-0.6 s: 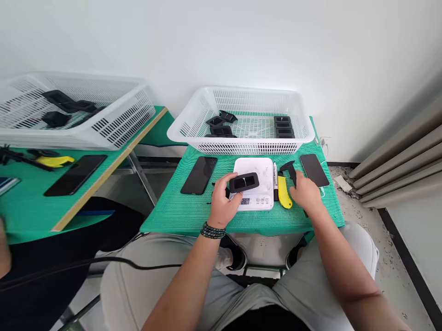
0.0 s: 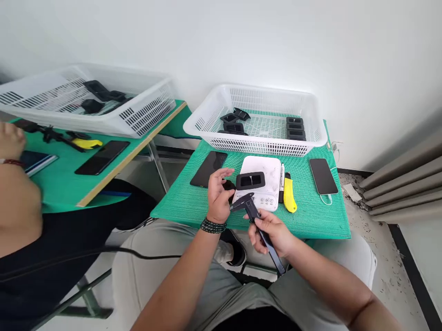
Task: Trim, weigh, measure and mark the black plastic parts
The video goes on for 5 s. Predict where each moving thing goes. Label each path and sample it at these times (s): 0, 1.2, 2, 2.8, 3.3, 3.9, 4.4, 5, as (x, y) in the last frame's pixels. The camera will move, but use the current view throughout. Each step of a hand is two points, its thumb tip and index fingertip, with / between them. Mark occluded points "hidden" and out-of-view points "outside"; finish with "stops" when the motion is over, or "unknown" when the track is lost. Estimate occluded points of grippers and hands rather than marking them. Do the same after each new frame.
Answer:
black rectangular plastic part: (250, 180) (253, 185) (254, 187) (256, 189) (251, 183) (231, 183) (250, 195) (253, 194)
black caliper: (253, 215) (250, 216) (253, 218) (254, 214) (258, 217) (260, 216) (261, 223) (257, 225)
left hand: (232, 190)/(228, 171) (246, 195)/(245, 190) (251, 195)/(246, 192) (254, 199)/(248, 195) (249, 195)/(237, 185) (222, 181)/(218, 174) (245, 182)/(245, 181) (247, 181)/(247, 181)
right hand: (256, 220)/(247, 220) (249, 210)/(245, 224) (252, 212)/(253, 234) (250, 207)/(252, 228) (252, 205)/(258, 231) (256, 207)/(262, 229) (265, 213)/(265, 241) (253, 214)/(260, 240)

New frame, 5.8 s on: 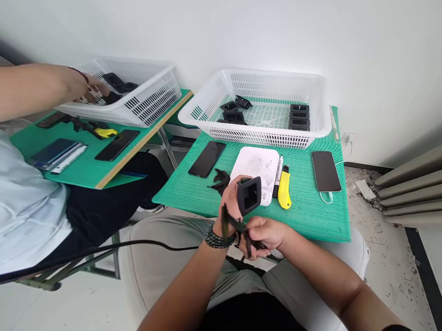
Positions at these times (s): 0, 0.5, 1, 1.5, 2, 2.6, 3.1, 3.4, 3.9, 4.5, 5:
black rectangular plastic part: (249, 195) (221, 183) (227, 188) (225, 187) (218, 175) (212, 169) (228, 177) (229, 181) (202, 173) (209, 180) (211, 181)
black caliper: (243, 232) (246, 213) (255, 196) (254, 199) (258, 196) (258, 196) (264, 188) (259, 192) (251, 203) (266, 200) (306, 179)
left hand: (234, 178)/(249, 183) (221, 170)/(227, 176) (226, 169)/(233, 174) (221, 169)/(226, 172) (208, 176)/(211, 159) (203, 170)/(195, 156) (235, 187)/(222, 172) (229, 187)/(218, 174) (206, 179)/(184, 170) (209, 183)/(195, 177) (211, 186)/(204, 177)
right hand: (253, 232)/(251, 253) (252, 221)/(241, 229) (253, 206)/(250, 211) (254, 208)/(247, 212) (256, 204)/(256, 216) (253, 207)/(253, 211) (261, 195)/(260, 210) (254, 200)/(254, 208) (248, 214)/(244, 214) (260, 208)/(254, 201) (297, 182)/(304, 173)

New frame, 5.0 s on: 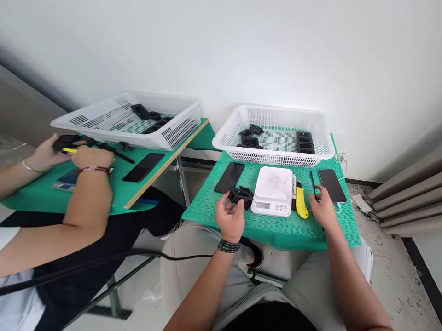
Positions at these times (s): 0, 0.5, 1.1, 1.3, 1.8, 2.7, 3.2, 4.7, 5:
black rectangular plastic part: (238, 196) (244, 199) (266, 246) (269, 246) (294, 230) hidden hidden (288, 243) (285, 238)
dark scrap of sandpaper: (247, 198) (247, 198) (247, 198) (247, 198) (253, 195) hidden hidden (296, 220) (274, 209)
left hand: (241, 199)/(230, 193) (243, 202)/(238, 193) (269, 258)/(270, 234) (271, 257)/(272, 235) (262, 195)/(260, 183) (293, 216)/(304, 205) (317, 218)/(325, 209) (294, 211)/(297, 228) (276, 218)/(282, 233)
right hand: (310, 194)/(313, 187) (310, 200)/(312, 191) (271, 258)/(273, 232) (270, 260)/(274, 232) (301, 222)/(289, 225) (283, 219)/(273, 228) (314, 212)/(303, 212) (297, 223)/(290, 234) (297, 210)/(282, 216)

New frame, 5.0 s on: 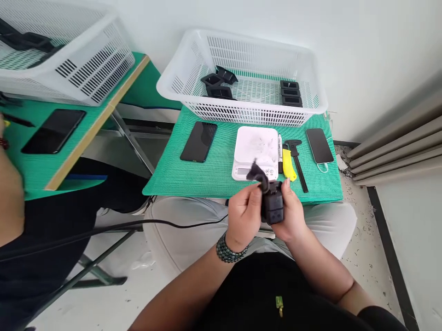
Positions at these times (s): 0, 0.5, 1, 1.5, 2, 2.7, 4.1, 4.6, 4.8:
black rectangular plastic part: (273, 204) (272, 208) (275, 183) (273, 186) (270, 185) (266, 193) (255, 214) (264, 209) (261, 214)
dark scrap of sandpaper: (258, 175) (265, 182) (246, 194) (247, 194) (248, 196) (240, 185) (240, 195) (248, 194) (246, 193)
left hand: (262, 185)/(268, 199) (266, 197)/(261, 214) (261, 202)/(264, 203) (263, 205)/(268, 187) (257, 203)/(259, 193) (246, 202)/(244, 209) (239, 200)/(236, 215) (246, 199)/(244, 213) (249, 200)/(245, 215)
right hand: (285, 175)/(268, 182) (275, 181)/(277, 181) (294, 163)/(285, 166) (288, 167)/(286, 174) (281, 167)/(280, 167) (276, 171)/(276, 171) (256, 198)/(255, 207) (264, 192)/(268, 203) (258, 198)/(265, 207)

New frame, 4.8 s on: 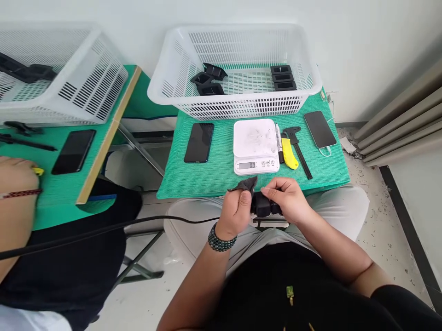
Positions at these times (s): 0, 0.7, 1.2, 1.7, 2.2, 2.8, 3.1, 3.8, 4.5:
black rectangular plastic part: (263, 204) (271, 194) (270, 192) (278, 184) (288, 185) (272, 187) (238, 195) (233, 212) (238, 205)
dark scrap of sandpaper: (247, 186) (231, 180) (252, 177) (264, 184) (205, 164) (220, 151) stops
left hand: (249, 192)/(249, 207) (226, 175)/(238, 192) (262, 182)/(254, 202) (270, 187)/(266, 207) (221, 171)/(225, 178) (266, 205)/(261, 173) (232, 183)/(239, 173) (221, 195)/(242, 187) (227, 202)/(238, 185)
right hand: (258, 189)/(266, 198) (272, 177)/(275, 185) (275, 175)/(272, 180) (287, 166)/(282, 172) (297, 167)/(290, 171) (282, 183)/(270, 182) (263, 177)/(259, 176) (287, 146)/(282, 140) (285, 145)/(280, 144)

